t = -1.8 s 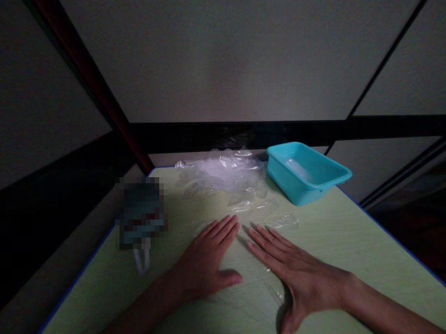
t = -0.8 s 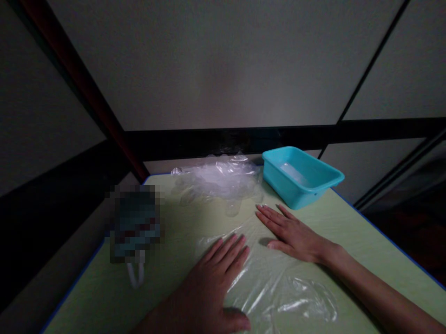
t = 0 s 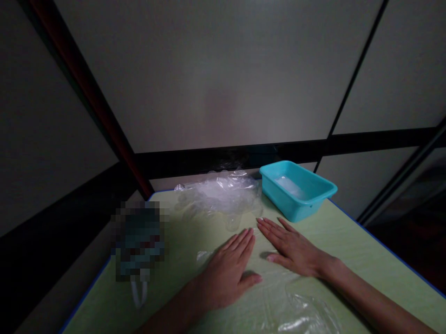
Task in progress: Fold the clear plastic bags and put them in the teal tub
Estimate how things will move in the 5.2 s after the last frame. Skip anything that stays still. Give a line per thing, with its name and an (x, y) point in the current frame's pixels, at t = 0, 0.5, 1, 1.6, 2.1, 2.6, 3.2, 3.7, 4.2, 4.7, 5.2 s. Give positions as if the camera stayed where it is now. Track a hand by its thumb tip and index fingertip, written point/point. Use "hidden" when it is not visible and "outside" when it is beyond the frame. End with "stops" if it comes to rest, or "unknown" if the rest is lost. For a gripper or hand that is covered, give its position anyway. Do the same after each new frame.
clear plastic glove: (262, 295) (259, 294) (259, 295) (257, 292) (244, 265) (264, 219) (250, 271) (258, 279) (262, 285) (260, 286) (259, 294)
left hand: (258, 281)/(258, 241) (206, 254)/(212, 245) (207, 253)/(206, 257) (205, 246)/(204, 248) (208, 231)/(207, 236) (196, 228)/(194, 235) (200, 306)/(207, 291) (243, 287)/(253, 249) (251, 285)/(249, 242) (239, 286)/(243, 244) (220, 286)/(223, 243)

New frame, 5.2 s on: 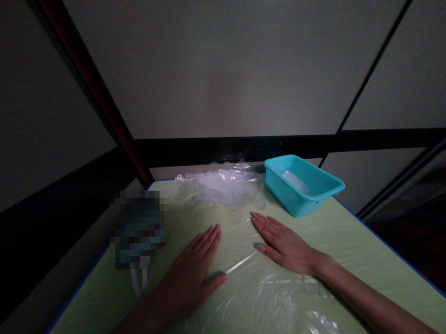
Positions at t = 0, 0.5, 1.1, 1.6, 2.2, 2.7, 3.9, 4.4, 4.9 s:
clear plastic glove: (259, 286) (265, 290) (265, 285) (266, 295) (264, 294) (262, 292) (255, 285) (251, 283) (247, 274)
left hand: (220, 276)/(224, 234) (216, 262)/(223, 239) (213, 260)/(217, 232) (213, 261)/(220, 252) (220, 272)/(228, 239) (214, 257)/(222, 241) (224, 272)/(227, 237) (205, 252)/(210, 233) (209, 254)/(217, 245)
right hand: (259, 249)/(250, 220) (264, 233)/(257, 219) (274, 228)/(266, 224) (288, 263)/(276, 249) (272, 300)/(251, 241) (277, 260)/(262, 231) (259, 285)/(248, 234) (271, 248)/(260, 218) (268, 245)/(257, 222)

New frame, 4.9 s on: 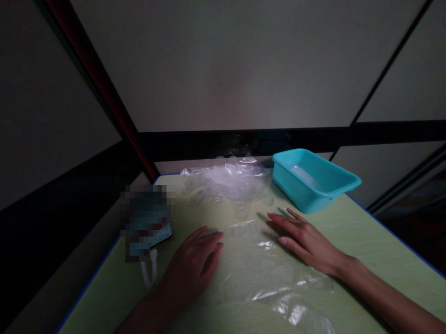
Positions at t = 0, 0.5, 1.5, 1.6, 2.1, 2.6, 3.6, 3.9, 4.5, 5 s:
clear plastic glove: (258, 269) (252, 254) (252, 243) (253, 242) (252, 239) (251, 238) stops
left hand: (218, 249)/(226, 240) (212, 244)/(221, 236) (239, 267)/(245, 261) (239, 266)/(244, 260) (240, 266)/(246, 265) (238, 280)/(250, 272) (241, 282)/(254, 266) (242, 281)/(255, 270) (239, 282)/(256, 270) (241, 284)/(251, 267)
right hand: (278, 241)/(266, 217) (273, 244)/(262, 216) (323, 318)/(313, 324) (327, 318)/(315, 327) (283, 236)/(283, 238) (280, 241)/(276, 228) (276, 240)/(270, 210) (277, 230)/(274, 204) (285, 285)/(268, 267) (290, 278)/(285, 282)

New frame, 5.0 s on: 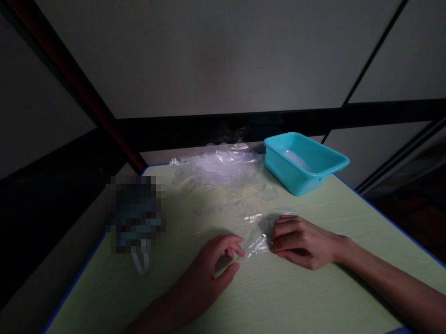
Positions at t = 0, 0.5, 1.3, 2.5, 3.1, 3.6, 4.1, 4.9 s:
left hand: (233, 264)/(243, 248) (235, 270)/(245, 248) (239, 265)/(248, 236) (239, 272)/(255, 267) (257, 314)/(269, 255) outside/(269, 261) outside/(271, 261) (214, 242)/(226, 227)
right hand: (279, 255)/(275, 259) (279, 245)/(276, 247) (263, 246)/(253, 230) (264, 253)/(252, 222) (272, 265)/(251, 218) (271, 267)/(251, 221) (273, 266)/(252, 220) (269, 242)/(256, 207)

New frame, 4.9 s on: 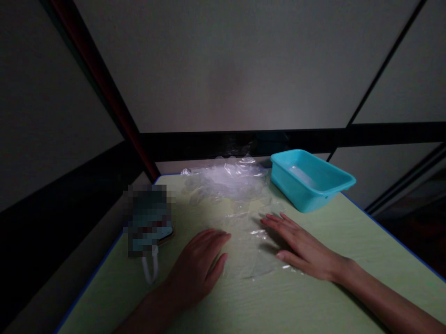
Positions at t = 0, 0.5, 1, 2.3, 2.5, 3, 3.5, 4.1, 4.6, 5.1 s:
clear plastic glove: (249, 241) (251, 265) (261, 279) (257, 278) (257, 275) (253, 274) (249, 265) (250, 266) (256, 272) (255, 271)
left hand: (221, 254)/(232, 240) (258, 317)/(272, 311) outside (226, 222)/(226, 214) (225, 222)/(226, 216) (223, 221)/(224, 214) (212, 216)/(210, 207) (209, 216)/(210, 204) (255, 261)/(267, 231) (248, 267)/(262, 236)
right hand: (275, 259)/(263, 221) (272, 256)/(261, 221) (271, 277)/(248, 253) (281, 226)/(277, 210) (266, 221)/(266, 216) (252, 215)/(253, 218) (261, 204)/(261, 205) (262, 206)/(262, 211) (268, 218)/(257, 209) (270, 251)/(261, 208)

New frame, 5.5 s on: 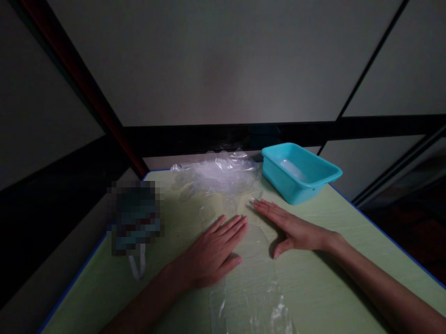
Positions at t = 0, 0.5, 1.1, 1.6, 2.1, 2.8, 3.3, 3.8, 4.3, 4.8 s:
left hand: (237, 259)/(252, 227) (232, 252)/(250, 226) (234, 252)/(249, 226) (234, 250)/(246, 226) (234, 250)/(246, 225) (263, 287)/(274, 258) (269, 298)/(281, 266) (275, 306)/(285, 264) (280, 317)/(288, 268) (278, 321)/(287, 268)
right hand: (273, 257)/(255, 206) (272, 224)/(273, 231) (269, 232)/(271, 236) (269, 233)/(266, 237) (269, 237)/(268, 238) (272, 213)/(272, 217) (264, 222)/(266, 227) (261, 238)/(264, 234) (265, 245)/(262, 237) (267, 264)/(262, 239)

